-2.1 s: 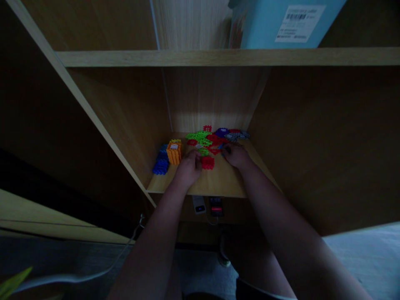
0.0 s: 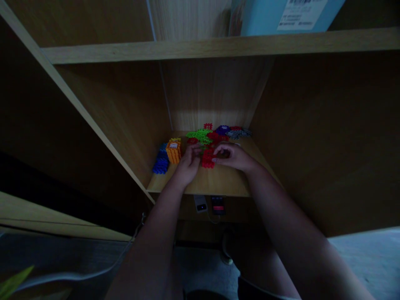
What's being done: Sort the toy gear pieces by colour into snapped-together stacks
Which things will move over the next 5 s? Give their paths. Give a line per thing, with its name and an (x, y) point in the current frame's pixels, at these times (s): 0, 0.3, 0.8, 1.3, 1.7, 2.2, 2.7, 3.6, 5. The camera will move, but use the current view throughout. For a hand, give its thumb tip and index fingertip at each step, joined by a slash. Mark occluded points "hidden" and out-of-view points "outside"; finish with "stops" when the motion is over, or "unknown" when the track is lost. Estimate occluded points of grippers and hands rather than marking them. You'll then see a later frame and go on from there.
red square gear piece: hidden hidden hidden hidden hidden hidden (216, 146) (218, 144) (210, 155)
left hand: (200, 156)/(200, 147) (207, 168)/(203, 149) (206, 168)/(205, 150) (206, 166)/(205, 150) (205, 165)/(204, 150) (205, 165)/(204, 150) (205, 164)/(205, 151) (204, 164)/(205, 151) (208, 167)/(204, 146)
right hand: (213, 160)/(215, 156) (213, 164)/(214, 160) (211, 165)/(213, 161) (211, 166)/(213, 161) (219, 147)/(220, 150) (216, 148)/(216, 149) (218, 149)/(217, 147) (224, 145)/(220, 142) (213, 160)/(220, 155)

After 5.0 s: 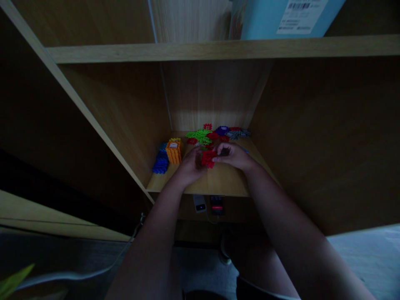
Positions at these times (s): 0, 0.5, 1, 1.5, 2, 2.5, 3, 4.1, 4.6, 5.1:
right hand: (212, 160)/(219, 155) (211, 165)/(218, 159) (210, 165)/(217, 160) (210, 162)/(217, 158) (219, 142)/(220, 144) (216, 144)/(220, 141) unknown

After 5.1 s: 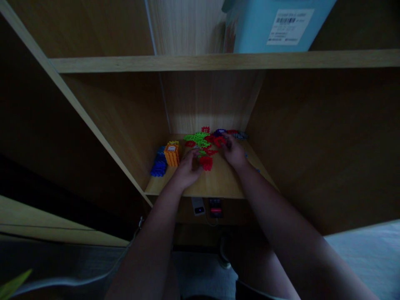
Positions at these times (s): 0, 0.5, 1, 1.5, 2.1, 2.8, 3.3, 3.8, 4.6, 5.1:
red square gear piece: (216, 146) (210, 145) (207, 150) (205, 154) (206, 159) stops
left hand: (202, 165)/(201, 150) (203, 162)/(209, 151) (200, 160)/(204, 148) (196, 163)/(201, 150) (197, 165)/(200, 152) stops

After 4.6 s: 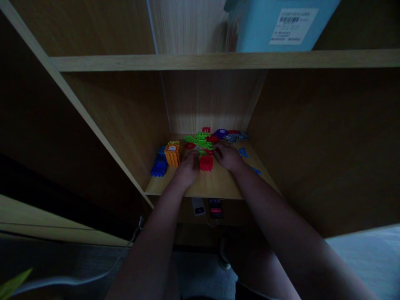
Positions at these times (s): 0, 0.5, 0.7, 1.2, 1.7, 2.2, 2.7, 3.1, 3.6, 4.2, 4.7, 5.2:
red square gear piece: hidden hidden hidden hidden hidden hidden hidden (230, 142) (226, 143) (216, 137) (210, 151) (208, 152)
green gear piece: hidden hidden hidden (214, 148) (219, 140) (219, 147) (227, 145) (220, 145) stops
red triangle piece: (211, 152) (219, 151) (219, 150) (220, 149) (221, 147) (223, 155) (223, 155) (223, 155) (223, 155) hidden hidden hidden
left hand: (196, 164)/(200, 154) (197, 164)/(200, 154) (197, 164)/(200, 154) (197, 164)/(200, 154) (197, 163)/(200, 154) (197, 164)/(201, 154) (197, 163)/(199, 154) (196, 164)/(200, 153) (195, 162)/(199, 153) (193, 159)/(200, 152) (202, 158)/(206, 149) (207, 163)/(210, 151)
right hand: (215, 151)/(212, 149) (222, 151)/(220, 151) (216, 151)/(216, 148) (215, 153)/(218, 149) (222, 147)/(221, 141) (226, 147)/(225, 146) (232, 145)/(231, 146) (228, 144)/(226, 137) (225, 144)/(222, 143) (220, 145)/(216, 140) (213, 150)/(210, 149) (209, 153)/(208, 146)

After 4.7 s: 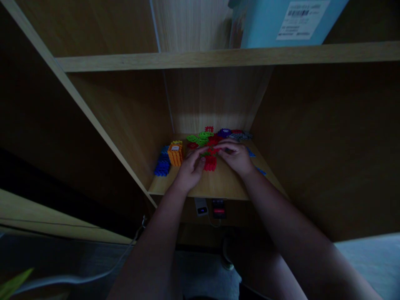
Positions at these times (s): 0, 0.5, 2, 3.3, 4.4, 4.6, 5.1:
red square gear piece: (213, 151) (212, 152) (209, 158) stops
red square gear piece: (193, 145) (193, 145) (193, 145) (193, 145) (189, 144) (192, 137) (228, 139)
left hand: (205, 158)/(209, 149) (210, 163)/(213, 150) (199, 161)/(203, 154) (198, 163)/(201, 153) (198, 162)/(204, 161) (197, 163)/(203, 159) (196, 161)/(204, 153)
right hand: (217, 149)/(213, 149) (212, 153)/(211, 146) (212, 166)/(214, 161) (221, 145)/(217, 149) (195, 148)/(196, 147) (198, 145)/(196, 144) (226, 142)/(229, 142)

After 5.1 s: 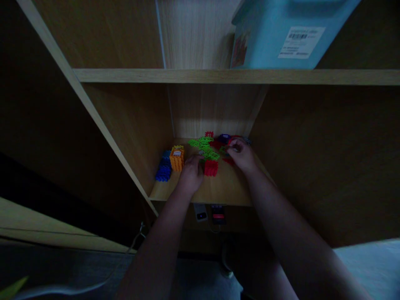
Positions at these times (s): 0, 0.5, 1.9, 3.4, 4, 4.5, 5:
red square gear piece: (230, 145) (229, 144) (211, 156) (210, 162) stops
left hand: (197, 166)/(205, 158) (197, 164)/(204, 158) (206, 161)/(205, 156) (201, 166)/(205, 160) stops
right hand: (227, 148)/(229, 147) (225, 146)/(227, 141) (214, 166)/(212, 149) (213, 170)/(219, 164) (213, 171)/(218, 165) (213, 171)/(217, 165) (223, 149)/(221, 149)

